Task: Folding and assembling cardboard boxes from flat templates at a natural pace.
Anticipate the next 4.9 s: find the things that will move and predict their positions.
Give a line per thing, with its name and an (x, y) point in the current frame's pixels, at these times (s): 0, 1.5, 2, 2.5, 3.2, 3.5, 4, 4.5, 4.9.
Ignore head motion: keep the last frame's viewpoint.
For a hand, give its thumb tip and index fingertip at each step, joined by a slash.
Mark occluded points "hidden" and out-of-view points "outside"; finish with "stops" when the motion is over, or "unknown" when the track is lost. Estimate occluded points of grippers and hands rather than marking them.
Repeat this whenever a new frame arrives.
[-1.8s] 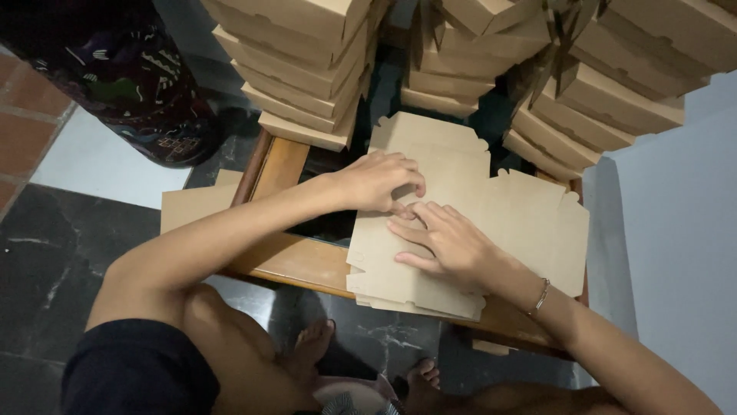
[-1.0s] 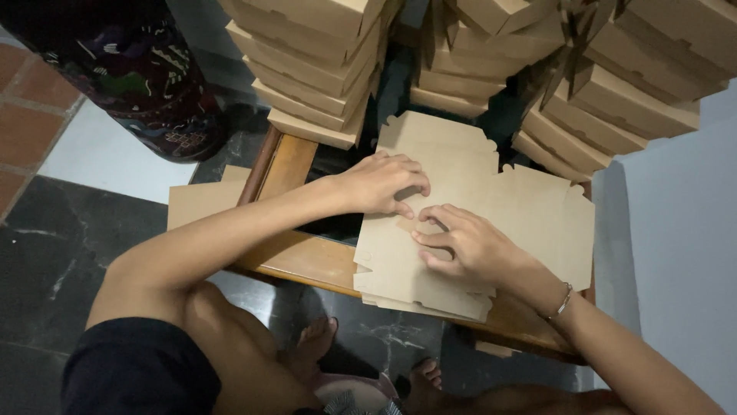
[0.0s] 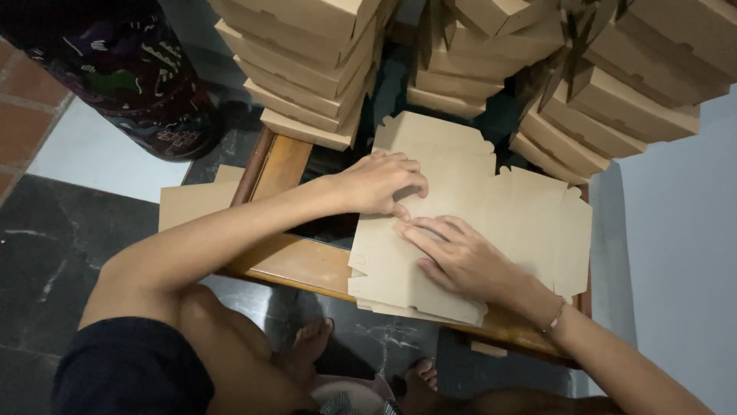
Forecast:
flat brown cardboard box template: (489, 216) (496, 218) (487, 209) (502, 224) (501, 221) (523, 236) (464, 199) (441, 201) (440, 199)
left hand: (405, 219)/(415, 196) (422, 232)/(413, 223) (430, 237)/(425, 230) (423, 260)/(407, 229) (433, 256)/(432, 243) (429, 255)/(431, 244) (392, 235)/(391, 228) (383, 255)/(375, 231) (378, 250)/(374, 244)
right hand: (418, 258)/(403, 228) (453, 279)/(456, 235) (465, 269)/(464, 246) (485, 259)/(468, 239) (523, 264)/(514, 246) (538, 274)/(531, 244) (469, 259)/(465, 231) (405, 257)/(412, 238) (406, 249)/(408, 240)

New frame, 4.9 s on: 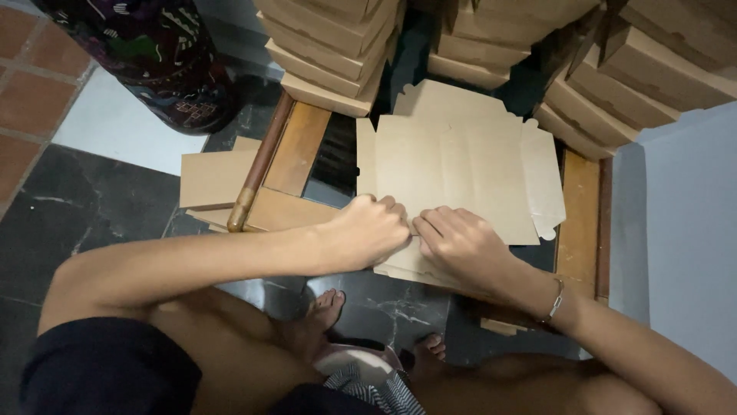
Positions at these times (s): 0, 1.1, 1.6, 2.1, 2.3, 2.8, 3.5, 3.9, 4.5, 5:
left hand: (390, 232)/(387, 226) (384, 217)/(385, 221) (380, 213)/(386, 209) (394, 221)/(393, 205) (394, 221)/(386, 195) (393, 224)/(380, 191) (389, 220)/(376, 192) (392, 210)/(374, 190) (396, 204)/(385, 186) (391, 200)/(382, 183)
right hand: (420, 230)/(422, 222) (416, 211)/(427, 226) (419, 216)/(439, 227) (419, 218)/(431, 214) (418, 220)/(435, 199) (426, 228)/(441, 196) (415, 226)/(428, 194) (395, 226)/(409, 196) (385, 225)/(408, 195) (377, 226)/(405, 195)

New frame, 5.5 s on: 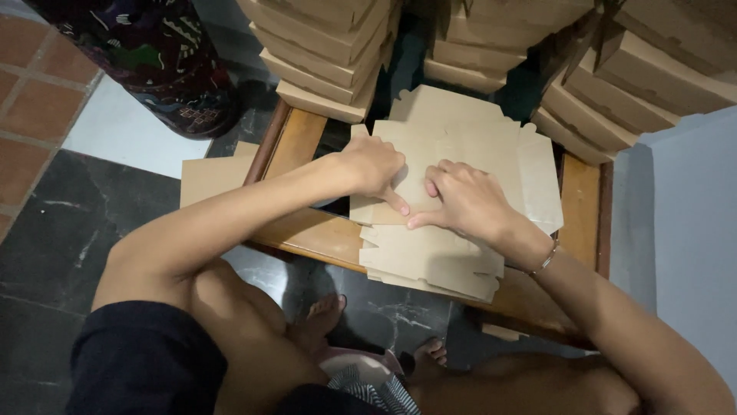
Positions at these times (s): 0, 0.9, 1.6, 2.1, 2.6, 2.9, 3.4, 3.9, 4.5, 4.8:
left hand: (404, 213)/(384, 177) (405, 208)/(392, 169) (438, 226)/(420, 189) (410, 227)/(395, 179) (392, 221)/(378, 170) (385, 224)/(380, 170) (438, 222)/(428, 212) (430, 246)/(421, 222) (439, 238)/(421, 226) (426, 247)/(420, 227)
right hand: (411, 230)/(438, 197) (443, 226)/(464, 201) (446, 234)/(466, 208) (449, 234)/(468, 208) (449, 232)/(468, 207) (455, 226)/(468, 208) (462, 262)/(468, 219) (453, 255)/(466, 241) (454, 246)/(456, 229) (446, 238)/(449, 236)

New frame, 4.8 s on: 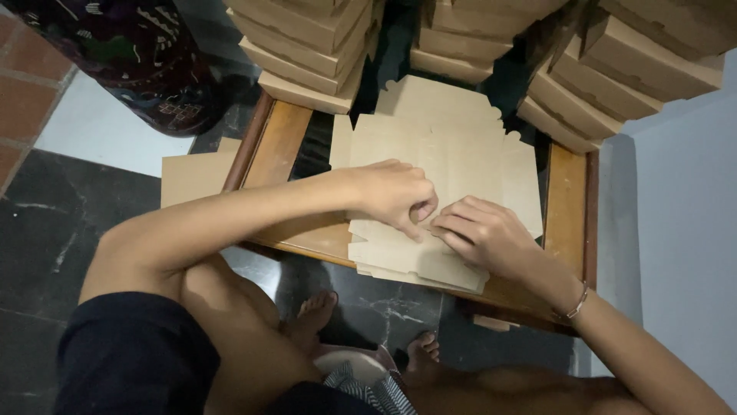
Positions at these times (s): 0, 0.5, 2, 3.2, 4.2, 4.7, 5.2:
left hand: (416, 240)/(409, 220) (420, 220)/(399, 224) (417, 216)/(401, 211) (415, 218)/(397, 209) (416, 214)/(398, 208) stops
right hand: (435, 231)/(438, 228) (432, 218)/(449, 226) (427, 230)/(445, 204) (419, 230)/(441, 204) (438, 227)/(462, 202) (435, 228)/(457, 202) (420, 228)/(439, 202)

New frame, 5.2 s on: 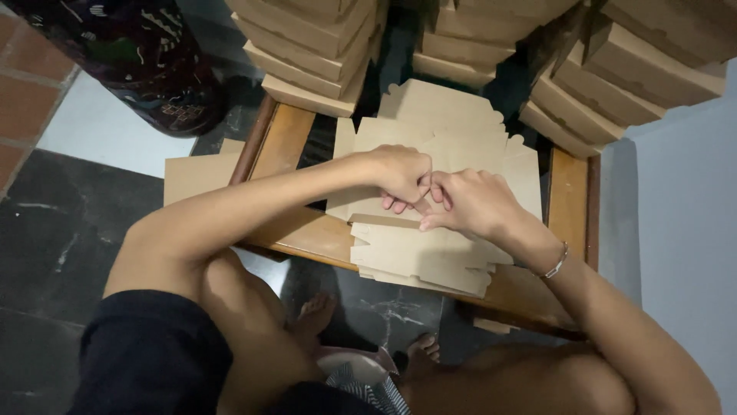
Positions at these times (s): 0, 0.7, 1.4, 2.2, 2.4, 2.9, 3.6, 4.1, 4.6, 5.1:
flat brown cardboard box template: (433, 183) (435, 181) (438, 185) (384, 185) (384, 187) (380, 184) (378, 186) stops
left hand: (420, 213)/(402, 207) (423, 213)/(406, 208) (437, 224)/(415, 225) (404, 230)/(396, 220) (401, 218)/(396, 216) (424, 254)/(413, 222) (429, 237)/(425, 233) (416, 237)/(423, 229) (416, 216)/(419, 215) (408, 208)/(409, 206)
right hand: (426, 230)/(445, 204) (452, 226)/(485, 213) (461, 226)/(491, 215) (471, 239)/(479, 213) (463, 268)/(464, 220) (461, 249)/(450, 226) (451, 246)/(450, 223) (446, 235)/(440, 224) (436, 215)/(451, 223) (435, 213)/(438, 197)

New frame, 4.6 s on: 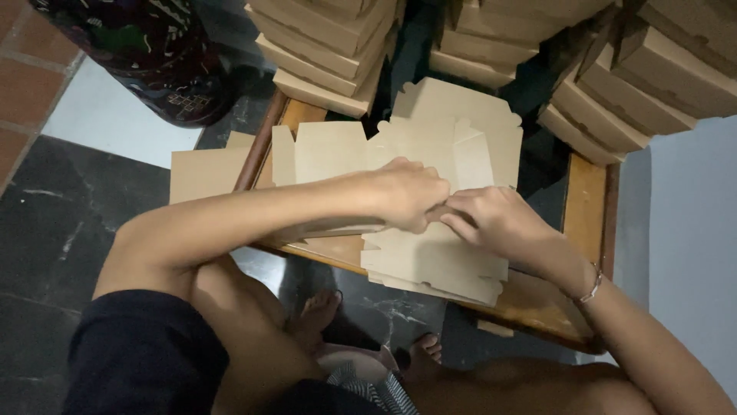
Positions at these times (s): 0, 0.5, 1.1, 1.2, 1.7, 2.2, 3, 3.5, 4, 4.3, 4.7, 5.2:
left hand: (420, 214)/(423, 214) (412, 206)/(413, 204) (418, 211)/(404, 170) (420, 211)/(404, 170) (419, 213)/(401, 177) (416, 212)/(397, 182) (410, 202)/(388, 183) (410, 201)/(387, 178) (409, 200)/(392, 178) (408, 199)/(393, 177) (411, 197)/(408, 161) (458, 212)/(489, 171)
right hand: (441, 214)/(456, 223) (439, 211)/(444, 195) (463, 215)/(476, 181) (464, 213)/(477, 185) (458, 216)/(474, 210) (447, 222)/(461, 216) (414, 223)/(426, 213) (407, 221)/(440, 205) (449, 217)/(490, 198) (462, 215)/(496, 202) (478, 216)/(509, 207) (500, 213)/(506, 196)

